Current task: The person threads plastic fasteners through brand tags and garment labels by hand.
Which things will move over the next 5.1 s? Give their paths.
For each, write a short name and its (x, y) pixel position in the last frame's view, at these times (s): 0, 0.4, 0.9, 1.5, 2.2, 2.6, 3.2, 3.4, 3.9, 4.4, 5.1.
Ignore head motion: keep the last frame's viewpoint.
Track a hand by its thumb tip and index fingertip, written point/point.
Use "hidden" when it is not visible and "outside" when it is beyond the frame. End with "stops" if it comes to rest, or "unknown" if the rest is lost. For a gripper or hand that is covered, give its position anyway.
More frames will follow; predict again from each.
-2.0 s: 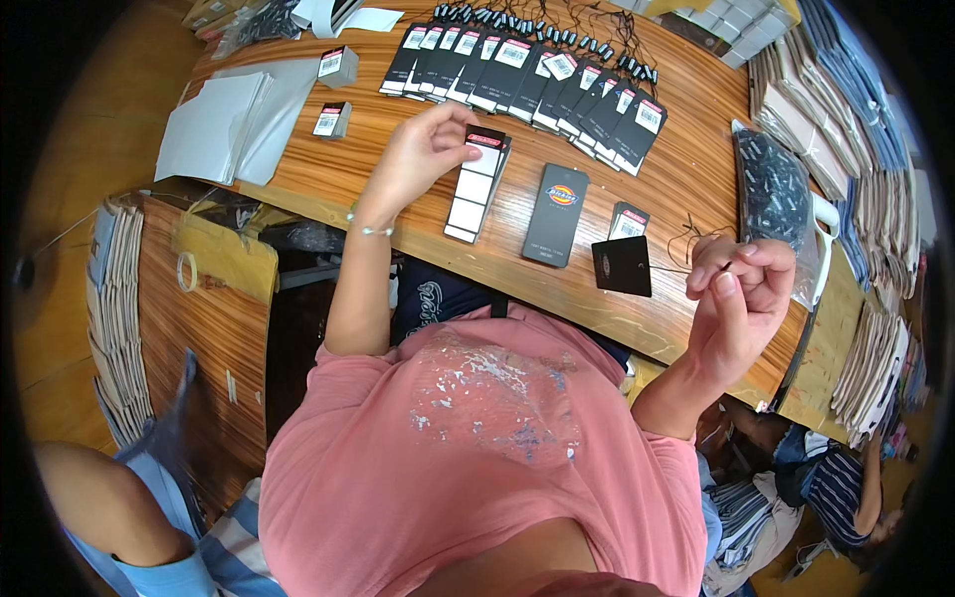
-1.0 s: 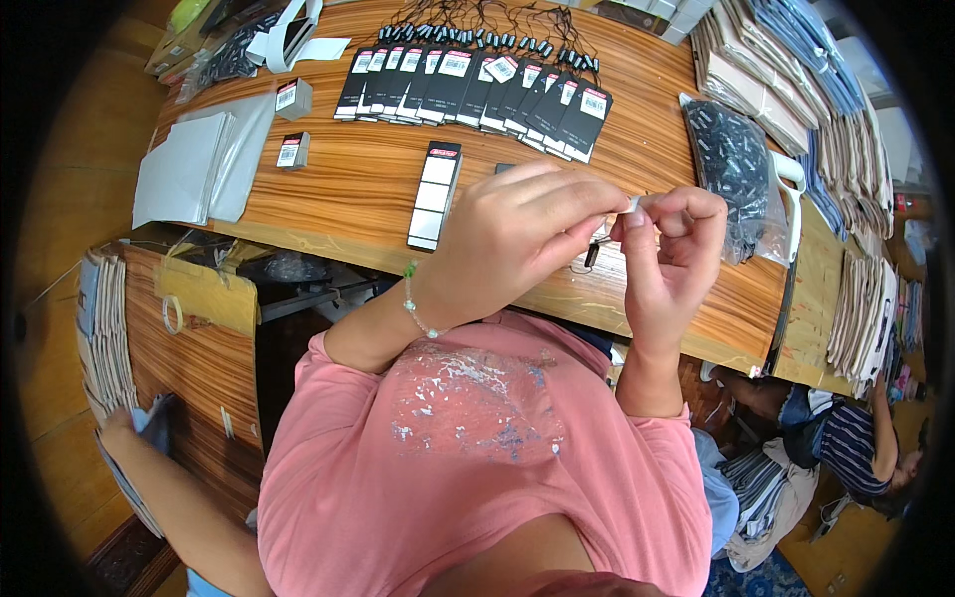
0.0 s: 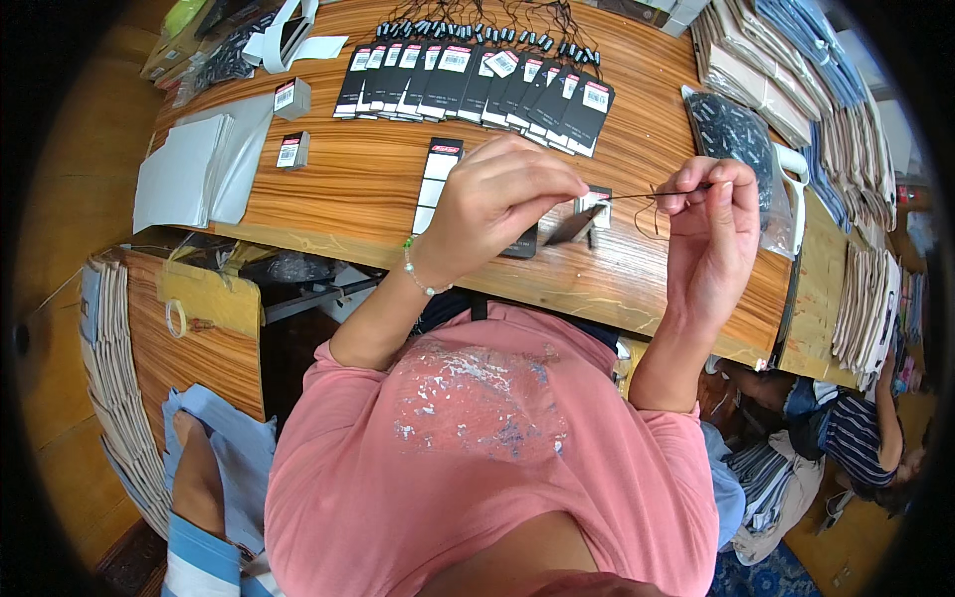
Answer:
black brand tag with barcode card: (575, 225) (609, 250) (613, 206) (583, 211) (552, 213) (560, 237) (548, 296) (553, 280) (558, 269) (562, 259) (572, 258)
black string fastener with plastic seal: (642, 196) (689, 180) (658, 198) (642, 200) (554, 171) (569, 182) (568, 236) (569, 237) (585, 257) (576, 221) (582, 225)
long white and black label: (591, 199) (604, 220) (606, 196) (602, 199) hidden hidden hidden hidden hidden hidden hidden
left hand: (555, 197)/(573, 189) (561, 193)/(568, 180) (600, 216)/(562, 182) (588, 203)/(590, 174) (557, 180)/(554, 142) (569, 190)/(565, 156) (570, 270)/(568, 221) (570, 276)/(569, 224) (587, 268)/(597, 244) (583, 251)/(578, 207) (586, 237)/(591, 209)
right hand: (727, 185)/(716, 173) (754, 181)/(741, 165) (748, 197)/(735, 180) (769, 202)/(757, 182) (624, 211)/(628, 192) (595, 207)/(609, 192) (595, 267)/(610, 238) (592, 273)/(608, 236) (597, 284)/(613, 230) (595, 242)/(602, 223) (604, 242)/(608, 233)

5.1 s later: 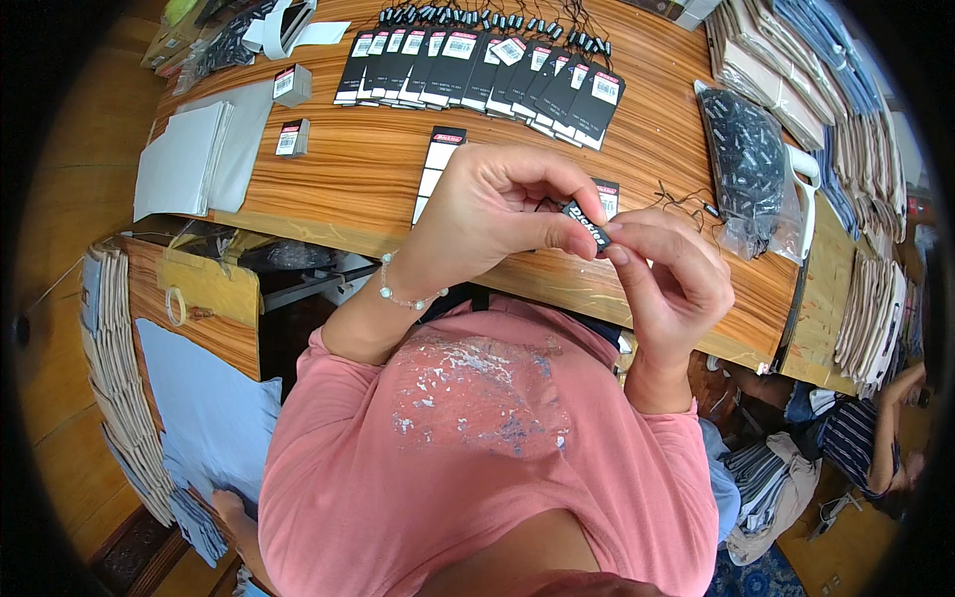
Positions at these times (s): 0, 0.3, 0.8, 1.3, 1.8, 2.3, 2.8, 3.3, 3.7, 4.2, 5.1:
black brand tag with barcode card: (575, 260) (580, 260) (573, 264) (566, 268) (569, 261) (580, 266) (576, 263) (571, 261) (573, 262) (584, 270) (563, 243)
black string fastener with plastic seal: (586, 225) (590, 227) (592, 228) (585, 225) (587, 224) (595, 234) (589, 232) (592, 230) (594, 230) (594, 224) (584, 201)

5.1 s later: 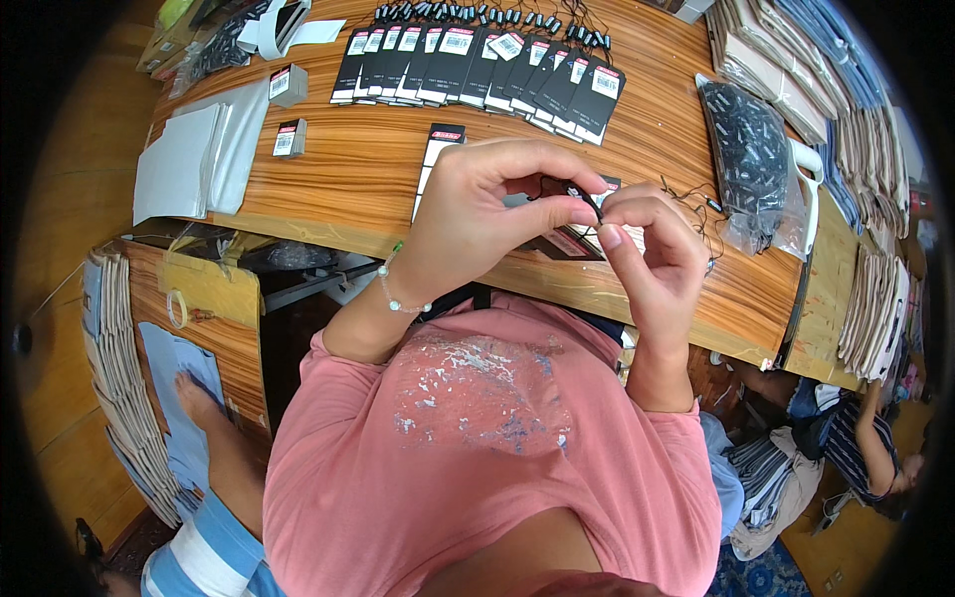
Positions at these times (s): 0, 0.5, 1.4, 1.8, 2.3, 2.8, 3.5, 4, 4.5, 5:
black brand tag with barcode card: (564, 243) (536, 276) (541, 259) (521, 148) (479, 62) (479, 73) (480, 75) (478, 59) stops
black string fastener with plastic seal: (585, 200) (590, 199) (622, 181) (602, 50) outside outside (485, 2) (501, 7) hidden hidden
left hand: (581, 221)/(593, 184) (574, 192)/(574, 139) (555, 258)/(533, 175) (532, 138)/(528, 79) (485, 50)/(482, 24) (483, 58)/(481, 29) (477, 54)/(469, 33) (391, 119)/(384, 95) (516, 195)/(523, 142) (509, 194)/(511, 142)
right hand: (603, 233)/(610, 228) (576, 225)/(549, 224) (601, 184)/(572, 180) (584, 61)/(558, 60) outside outside/(508, 1) outside outside (621, 211)/(628, 186) (614, 202)/(625, 181)

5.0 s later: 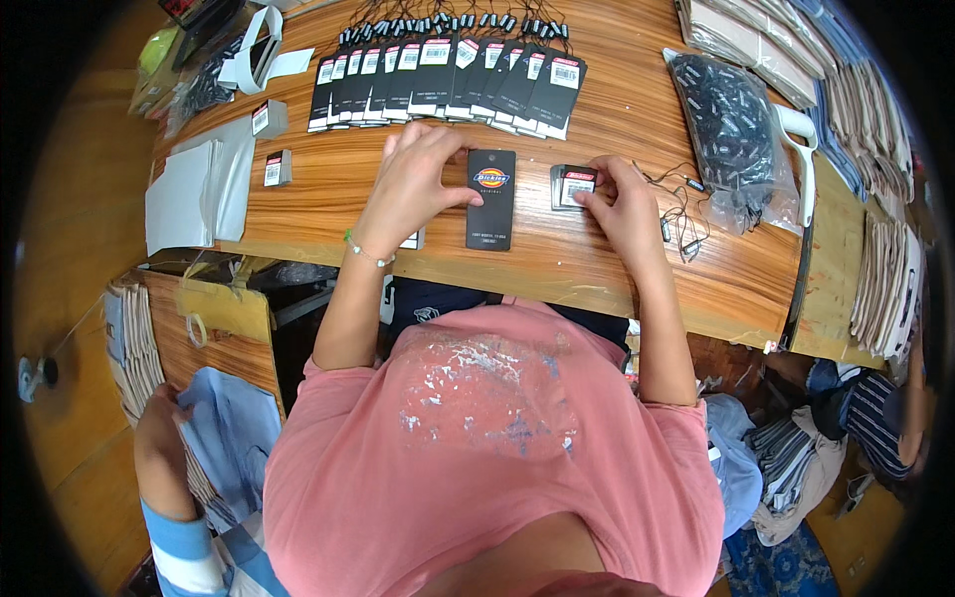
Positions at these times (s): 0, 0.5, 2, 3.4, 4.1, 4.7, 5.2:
black Dickies brand tag: (489, 199) (479, 226) (515, 268) (503, 230) (493, 201) (497, 200) (508, 187)
small barcode tag: (577, 187) (522, 235) (526, 260) (518, 216) (506, 188) (511, 191) (519, 183)
black string fastener with plastic seal: hidden (637, 242) (637, 242) (651, 234) (614, 201) (534, 212) (542, 206)
left hand: (476, 201)/(471, 151) (472, 192)/(468, 189) (517, 253)/(527, 236) (508, 211)/(515, 179) (499, 183)/(498, 151) (500, 193)/(506, 166) (506, 201)/(515, 170)
right hand: (586, 194)/(595, 171) (536, 229)/(542, 215) (675, 268)/(674, 262) (701, 218)/(698, 202) (631, 183)/(639, 166) (534, 195)/(550, 170) (542, 195)/(559, 159)

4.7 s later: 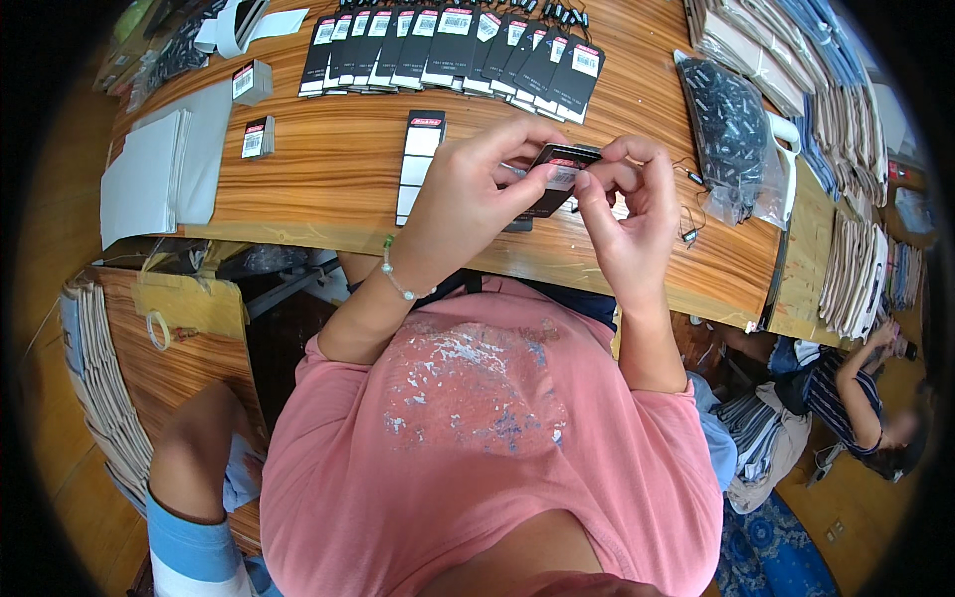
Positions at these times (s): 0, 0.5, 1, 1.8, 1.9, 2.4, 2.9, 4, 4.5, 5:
black Dickies brand tag: (552, 179) (568, 167) (575, 173) (561, 186) (587, 211) (586, 203) (574, 225) (563, 228) (570, 242) hidden
small barcode tag: (564, 172) (577, 164) (585, 167) hidden hidden hidden (574, 215) hidden hidden hidden
black string fastener with plastic seal: (580, 194) (588, 189) (597, 191) (610, 195) (617, 194) (632, 203) (622, 211) (580, 212) (593, 197) (607, 181)
long white and black label: (419, 166) (419, 166) (419, 166) (419, 166) (419, 166) (419, 166) (419, 167) (592, 185) (609, 197) (509, 148)
left hand: (547, 172)/(556, 145) (556, 181)/(569, 151) (560, 187)/(578, 156) (557, 224)/(577, 217) (553, 213)/(576, 197) (434, 127)/(429, 81) (422, 141)/(409, 106) (567, 201)/(571, 170) (577, 208)/(593, 188) (555, 212)/(579, 194)
right hand: (583, 178)/(604, 155) (590, 178)/(613, 146) (595, 171)/(614, 137) (647, 161)/(642, 159) (680, 170)/(678, 158) (693, 210)/(705, 191) (682, 206)/(693, 188) (614, 200)/(645, 190) (621, 193)/(649, 185) (619, 197)/(617, 161)

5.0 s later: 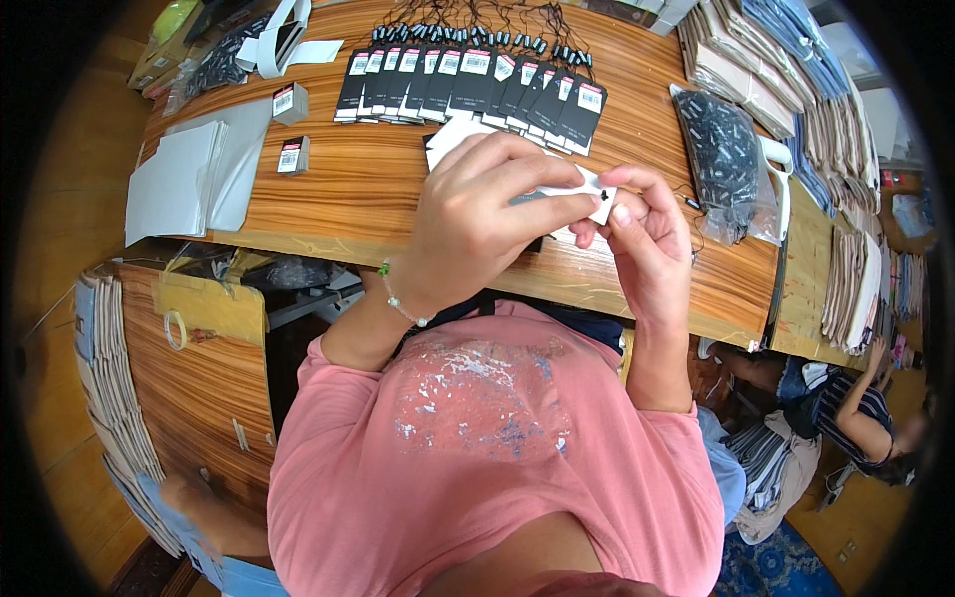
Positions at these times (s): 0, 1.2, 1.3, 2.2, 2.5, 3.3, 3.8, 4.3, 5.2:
black Dickies brand tag: hidden (542, 231) (552, 220) (613, 207) (633, 225) (550, 186) (573, 236) (563, 222) (566, 274)
small barcode tag: hidden (560, 231) (571, 225) (618, 198) (632, 225) (547, 186) (565, 213) (566, 212) (559, 268)
black string fastener with plastic seal: (604, 196) (607, 206) (606, 203) (671, 196) (669, 206) (562, 149) (582, 169) (583, 175) (586, 227)
long white and black label: (522, 164) (563, 198) (559, 196) (642, 191) (644, 211) hidden hidden hidden hidden
left hand: (561, 220)/(580, 202) (535, 193)/(554, 184) (537, 194)/(554, 184) (605, 198)/(611, 186) (614, 210)/(619, 198) (559, 161)/(563, 125) (574, 175)/(575, 133) (578, 182)/(583, 150) (580, 231)/(589, 200)
right hand: (614, 207)/(612, 177) (682, 197)/(668, 186) (685, 195)/(672, 184) (766, 211)/(766, 184) (756, 212)/(760, 186) (627, 196)/(634, 174) (608, 201)/(624, 182) (610, 202)/(635, 187) (594, 258)/(616, 223)

